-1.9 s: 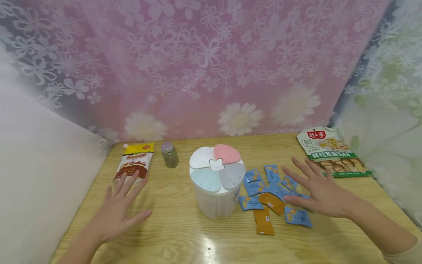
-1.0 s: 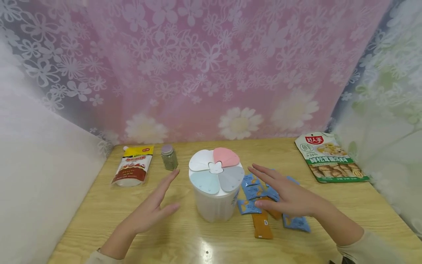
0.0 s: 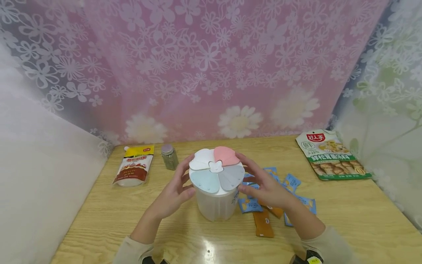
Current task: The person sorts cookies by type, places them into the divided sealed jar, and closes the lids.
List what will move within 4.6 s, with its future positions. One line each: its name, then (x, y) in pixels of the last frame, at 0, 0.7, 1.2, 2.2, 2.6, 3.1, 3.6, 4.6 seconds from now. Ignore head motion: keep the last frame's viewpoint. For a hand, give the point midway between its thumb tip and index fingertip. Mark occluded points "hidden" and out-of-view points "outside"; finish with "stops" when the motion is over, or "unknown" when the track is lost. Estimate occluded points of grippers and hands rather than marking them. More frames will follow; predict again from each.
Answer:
left hand: (200, 170) (194, 160) (209, 174) (207, 174) (206, 167) stops
right hand: (242, 169) (243, 176) (235, 175) (236, 172) (237, 169) (253, 173) (273, 191) (268, 217)

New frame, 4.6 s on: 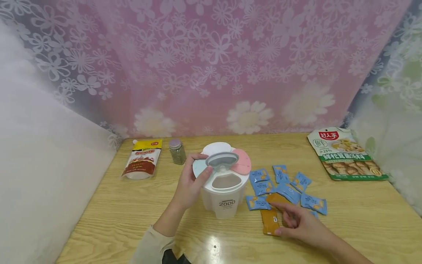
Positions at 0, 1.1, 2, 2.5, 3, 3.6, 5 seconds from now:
orange cookie packet: (270, 221) (273, 215) (273, 190) (262, 168) (233, 168) hidden hidden
right hand: (277, 215) (285, 221) (281, 192) (272, 172) (244, 173) (248, 175) (287, 193)

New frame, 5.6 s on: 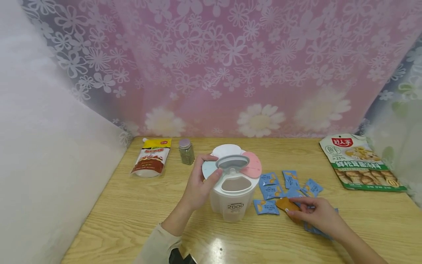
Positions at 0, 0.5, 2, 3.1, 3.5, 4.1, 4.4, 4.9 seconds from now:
orange cookie packet: (289, 208) (289, 207) (292, 202) (280, 187) (269, 173) (250, 170) (245, 174) hidden
right hand: (293, 205) (290, 206) (294, 200) (286, 181) (278, 171) (259, 171) (255, 173) (255, 174)

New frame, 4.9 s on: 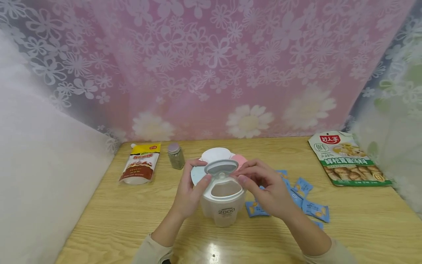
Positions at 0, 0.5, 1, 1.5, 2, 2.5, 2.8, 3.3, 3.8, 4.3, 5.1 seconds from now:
right hand: (244, 177) (244, 164) (244, 165) (240, 174) (241, 173) (249, 171) (245, 176) (241, 177) (242, 176) (243, 174) (266, 185)

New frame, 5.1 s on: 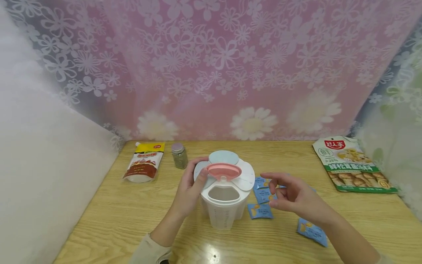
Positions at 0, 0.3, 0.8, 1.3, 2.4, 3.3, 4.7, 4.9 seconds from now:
blue cookie packet: (260, 211) (260, 211) (260, 211) (259, 211) (264, 205) (267, 196) (234, 187) (233, 187)
right hand: (270, 187) (270, 195) (263, 204) (261, 207) (265, 204) (277, 197) (241, 187) (238, 187)

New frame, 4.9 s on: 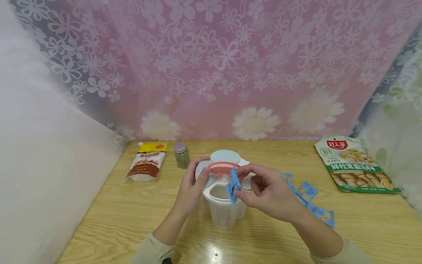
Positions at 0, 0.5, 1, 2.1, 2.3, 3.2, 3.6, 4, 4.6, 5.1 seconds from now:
blue cookie packet: (267, 195) (267, 195) (267, 195) (267, 195) (267, 195) (267, 195) (266, 195) (266, 192) (266, 189) (267, 186)
right hand: (240, 186) (238, 184) (247, 183) (275, 183) (275, 184) (268, 192) (268, 195) (267, 193) (267, 191) (269, 189)

